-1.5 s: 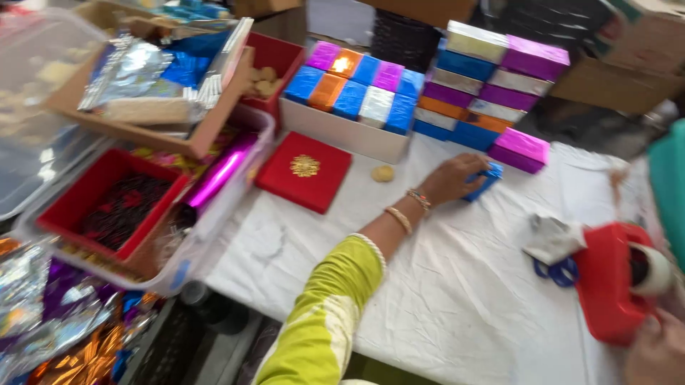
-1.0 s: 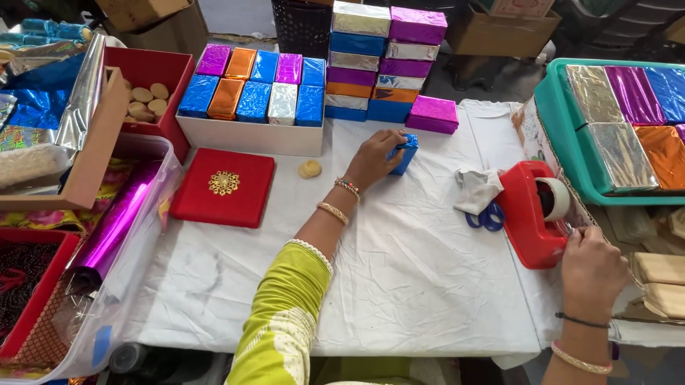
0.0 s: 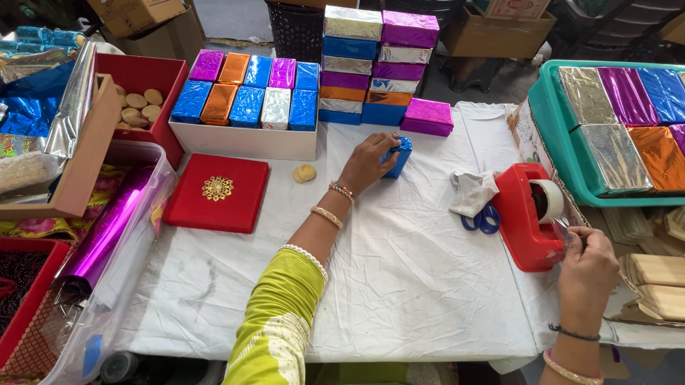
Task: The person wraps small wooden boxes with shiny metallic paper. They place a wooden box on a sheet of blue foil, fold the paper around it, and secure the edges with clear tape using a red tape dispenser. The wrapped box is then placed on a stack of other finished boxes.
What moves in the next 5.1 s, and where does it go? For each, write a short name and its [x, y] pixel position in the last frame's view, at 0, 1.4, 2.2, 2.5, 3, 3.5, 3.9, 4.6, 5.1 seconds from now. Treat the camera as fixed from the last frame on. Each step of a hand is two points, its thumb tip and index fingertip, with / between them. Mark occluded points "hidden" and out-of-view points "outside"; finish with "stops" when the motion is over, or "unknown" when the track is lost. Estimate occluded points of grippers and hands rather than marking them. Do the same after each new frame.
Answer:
piece of clear tape: [563, 231] [567, 252] [564, 257] [563, 258] [565, 259] [562, 259] [556, 265] [406, 136] [405, 138]
right hand: [574, 235]/[573, 238] [573, 255]/[581, 251] [570, 258]/[579, 263] [570, 259]/[581, 267] [571, 259]/[580, 267] [567, 260]/[574, 270] [557, 262]/[568, 266] [409, 136]/[414, 128] [405, 141]/[405, 129]

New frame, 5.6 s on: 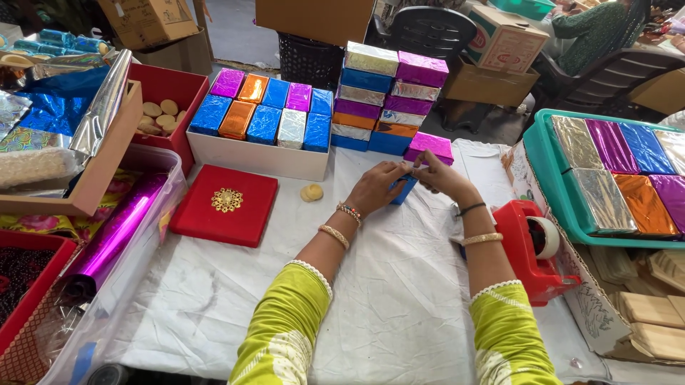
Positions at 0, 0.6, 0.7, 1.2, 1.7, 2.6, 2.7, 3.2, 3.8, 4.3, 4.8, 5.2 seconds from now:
blue foil-wrapped box: [405, 187] [406, 184] [408, 184] [407, 184] [407, 175] [397, 194] [398, 194] [397, 190] [399, 187] [402, 180] [409, 173] [403, 151]
left hand: [404, 182]/[409, 167] [403, 183]/[408, 163] [403, 185]/[410, 166] [403, 185]/[410, 167] [399, 176]/[393, 144] [375, 213]/[387, 177] [377, 215]/[386, 177] [375, 205]/[382, 175] [381, 201]/[383, 177] [382, 194]/[384, 169] [385, 186]/[391, 159] [363, 163]/[374, 133]
right hand: [411, 171]/[416, 167] [424, 166]/[412, 170] [420, 171]/[412, 169] [413, 186]/[412, 171] [422, 175]/[414, 169] [403, 213]/[405, 182] [403, 215]/[404, 182] [399, 211]/[404, 184] [427, 174]/[410, 178] [414, 181]/[407, 181] [407, 186]/[405, 182] [406, 186]/[404, 183]

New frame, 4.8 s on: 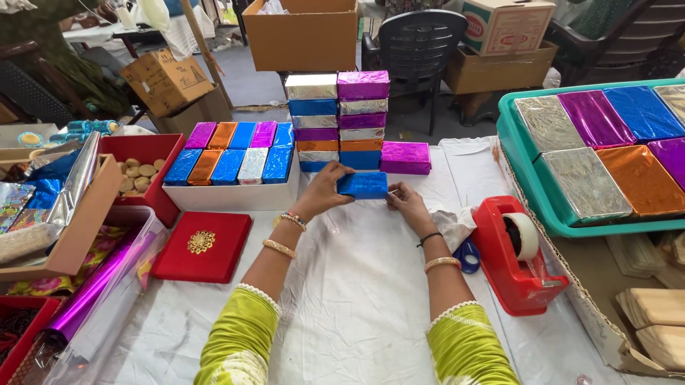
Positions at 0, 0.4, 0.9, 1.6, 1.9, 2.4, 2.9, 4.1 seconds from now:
blue foil-wrapped box: [363, 185] [340, 166] [327, 170] [331, 168] [322, 103] [320, 67] [318, 69] [303, 80]
left hand: [353, 200]/[353, 172] [327, 181]/[332, 151] [315, 183]/[320, 156] [310, 163]/[315, 156] [300, 122]/[302, 95] [299, 80]/[300, 57] [305, 82]/[304, 48] [378, 259]/[377, 230]
right hand: [389, 194]/[387, 190] [386, 194]/[386, 191] [387, 195]/[386, 191] [388, 195]/[388, 191] [388, 196]/[387, 193] [389, 195]/[388, 192] [388, 196]/[387, 194] [488, 186]/[498, 186]

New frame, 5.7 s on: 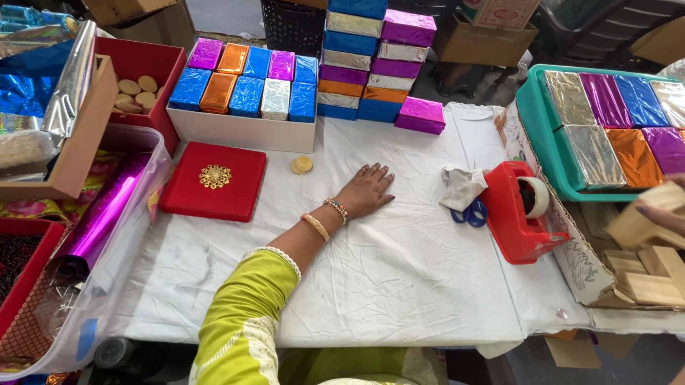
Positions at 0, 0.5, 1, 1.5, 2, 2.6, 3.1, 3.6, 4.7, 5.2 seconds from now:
wooden box with swivel lid: hidden [409, 187] [388, 165] [401, 162] [414, 158] [391, 139] [410, 151] [416, 156] [399, 166] [379, 160]
white wiping cloth: [462, 186] [457, 189] [452, 193] [390, 164] [401, 160] [368, 186] [402, 177] [408, 180] [433, 155] [379, 179]
left hand: [393, 196]/[392, 174] [396, 184]/[400, 169] [387, 170]/[380, 157] [380, 187]/[367, 142] [387, 180]/[374, 146] [363, 146]/[365, 148] [380, 179]/[370, 154] [383, 184]/[370, 159] [359, 153]/[347, 159] [352, 153]/[341, 158]

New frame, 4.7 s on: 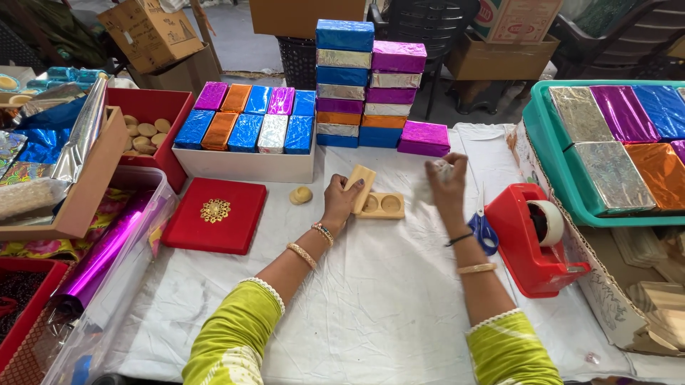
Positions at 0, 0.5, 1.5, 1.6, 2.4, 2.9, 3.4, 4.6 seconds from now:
wooden box with swivel lid: [376, 200] [360, 193] [372, 205] [371, 207] [379, 208] [386, 209] stops
white wiping cloth: [432, 180] [372, 208] [443, 182] [449, 179] [473, 201] [473, 201] [391, 206] [417, 221]
small round wooden lid: [303, 194] [303, 194] [303, 194] [303, 194] hidden hidden [379, 192] [378, 210]
left hand: [362, 180]/[351, 185] [356, 179]/[347, 184] [367, 185]/[353, 181] [375, 192]/[354, 177] [311, 187]/[316, 186] [320, 202]/[321, 189] [386, 201]/[381, 176] [352, 196]/[350, 189]
right hand: [416, 176]/[426, 171] [363, 213]/[364, 206] [424, 187]/[433, 184] [425, 193]/[439, 186] [392, 231]/[392, 204] [415, 204]/[418, 188] [401, 186]/[404, 179] [386, 218]/[386, 212]

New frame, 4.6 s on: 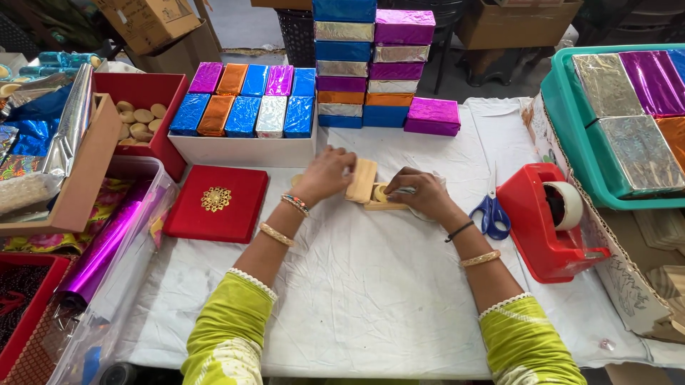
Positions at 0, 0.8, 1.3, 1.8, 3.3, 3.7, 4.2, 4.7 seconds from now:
wooden box with swivel lid: [375, 192] [375, 192] [375, 192] [375, 192] [375, 192] [375, 192] [405, 191] [415, 200]
white wiping cloth: [420, 203] [412, 196] [413, 195] [399, 185] [493, 177] stops
small round wooden lid: [296, 181] [339, 180] [371, 180] [380, 183] [400, 192] [403, 187] [401, 191] hidden
left hand: [353, 178]/[352, 171] [333, 180]/[334, 167] [378, 191]/[377, 171] [386, 194]/[383, 161] [402, 200]/[398, 188] [401, 203]/[399, 197] [383, 198]/[362, 156] [393, 216]/[398, 176]
right hand: [389, 200]/[388, 194] [383, 194]/[385, 191] [382, 195]/[385, 191] [398, 168]/[410, 162] [442, 166]/[441, 158] [407, 190]/[405, 179] [408, 215]/[403, 175] [401, 217]/[393, 175]

